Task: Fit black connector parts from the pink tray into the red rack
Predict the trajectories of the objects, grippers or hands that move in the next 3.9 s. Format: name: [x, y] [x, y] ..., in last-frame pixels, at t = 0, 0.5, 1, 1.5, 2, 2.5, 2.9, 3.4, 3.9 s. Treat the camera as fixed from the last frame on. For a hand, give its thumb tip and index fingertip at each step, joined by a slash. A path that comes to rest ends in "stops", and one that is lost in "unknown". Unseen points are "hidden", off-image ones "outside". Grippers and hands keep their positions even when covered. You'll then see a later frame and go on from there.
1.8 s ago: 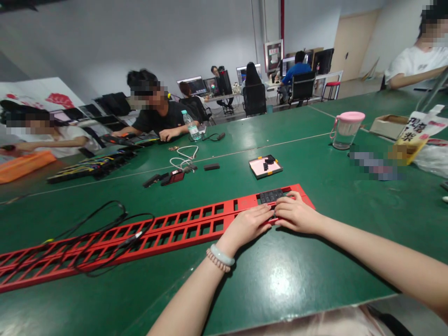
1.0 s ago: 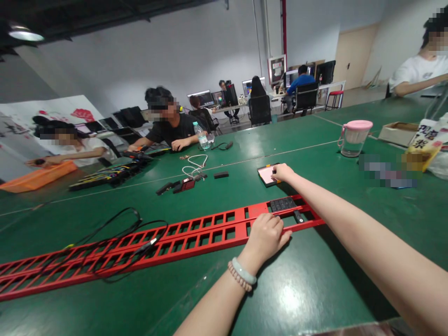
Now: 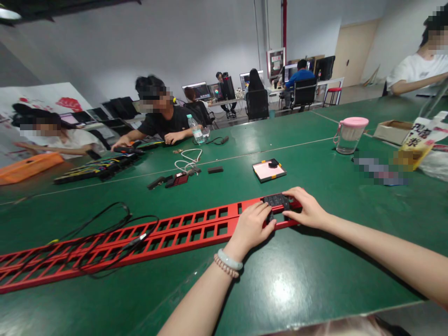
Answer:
black connector part: [287, 203] [283, 212] [282, 215] [280, 215] stops
right hand: [285, 214]/[282, 197] [284, 222]/[276, 205] [283, 224]/[274, 209] [281, 224]/[274, 209] [278, 225]/[271, 211] stops

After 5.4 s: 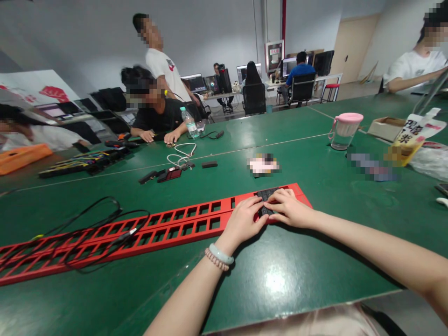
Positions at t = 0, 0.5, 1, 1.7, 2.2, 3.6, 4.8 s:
black connector part: [267, 160] [267, 160] [267, 160] [264, 161] [265, 162] [278, 207] [276, 208]
left hand: [268, 217]/[267, 204] [268, 217]/[267, 204] [267, 217]/[267, 205] [266, 221]/[267, 207] [267, 221]/[267, 207] [269, 223]/[276, 214] [269, 222]/[275, 212]
right hand: [270, 219]/[263, 209] [271, 219]/[264, 209] [271, 223]/[263, 211] [265, 165]/[262, 161] [265, 166]/[264, 163] [276, 215]/[268, 201] [273, 219]/[272, 208]

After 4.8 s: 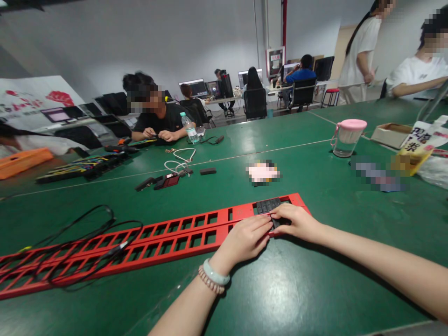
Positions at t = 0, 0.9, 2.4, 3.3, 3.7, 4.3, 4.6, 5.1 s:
right hand: [274, 235]/[273, 222] [274, 236]/[271, 226] [276, 230]/[268, 220] [280, 198]/[273, 194] [267, 172]/[267, 169] [265, 174]/[263, 172] [265, 177]/[264, 172] [267, 164]/[267, 157]

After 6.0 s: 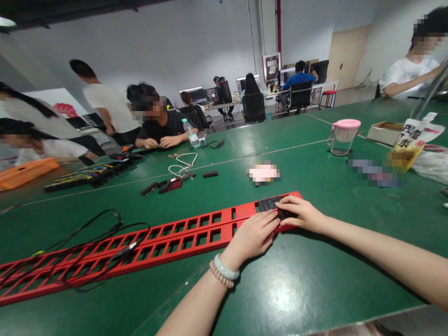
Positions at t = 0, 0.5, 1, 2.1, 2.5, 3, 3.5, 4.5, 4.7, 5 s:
right hand: [283, 224]/[275, 206] [283, 227]/[273, 210] [283, 232]/[275, 215] [281, 229]/[279, 222] [281, 229]/[279, 222] [282, 230]/[278, 222] [282, 230]/[277, 222] [283, 230]/[276, 222] [283, 230]/[276, 222] [283, 223]/[276, 215]

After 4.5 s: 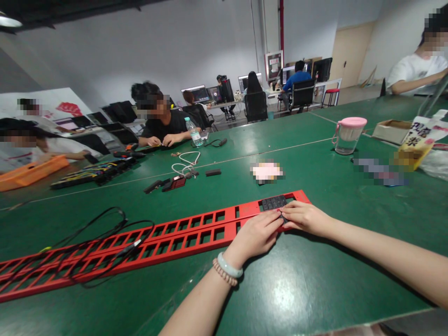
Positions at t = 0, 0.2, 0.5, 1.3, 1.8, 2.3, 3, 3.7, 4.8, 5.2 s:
bunch of black connector parts: [274, 203] [274, 203] [274, 203] [269, 191] [261, 173] stops
bunch of black connector parts: hidden hidden hidden [278, 220] [278, 220] [269, 223] [269, 224] [263, 171] [269, 167] [269, 167]
left hand: [279, 234]/[287, 221] [279, 233]/[287, 221] [277, 235]/[287, 223] [275, 233]/[256, 207] stops
right hand: [287, 229]/[280, 220] [287, 229]/[280, 221] [287, 221]/[280, 213] [265, 190]/[271, 179] [259, 174]/[264, 168] [266, 224]/[273, 210] [268, 230]/[272, 212] [256, 175]/[260, 166] [269, 177]/[275, 174] [271, 174]/[277, 168]

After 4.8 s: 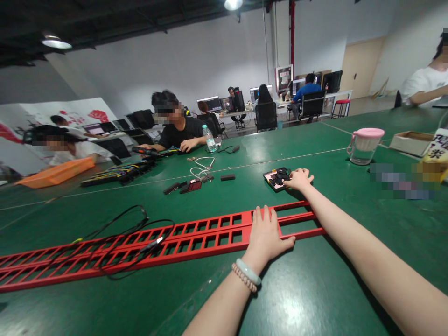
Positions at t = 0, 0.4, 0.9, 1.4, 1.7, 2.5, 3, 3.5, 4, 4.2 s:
black connector part: [288, 176] [289, 175] [295, 185] [292, 198] [290, 199] [283, 206] stops
right hand: [284, 182]/[289, 179] [286, 180]/[292, 174] [288, 192]/[287, 182] [287, 205]/[283, 194] [286, 207]/[282, 194] [284, 215]/[277, 202] stops

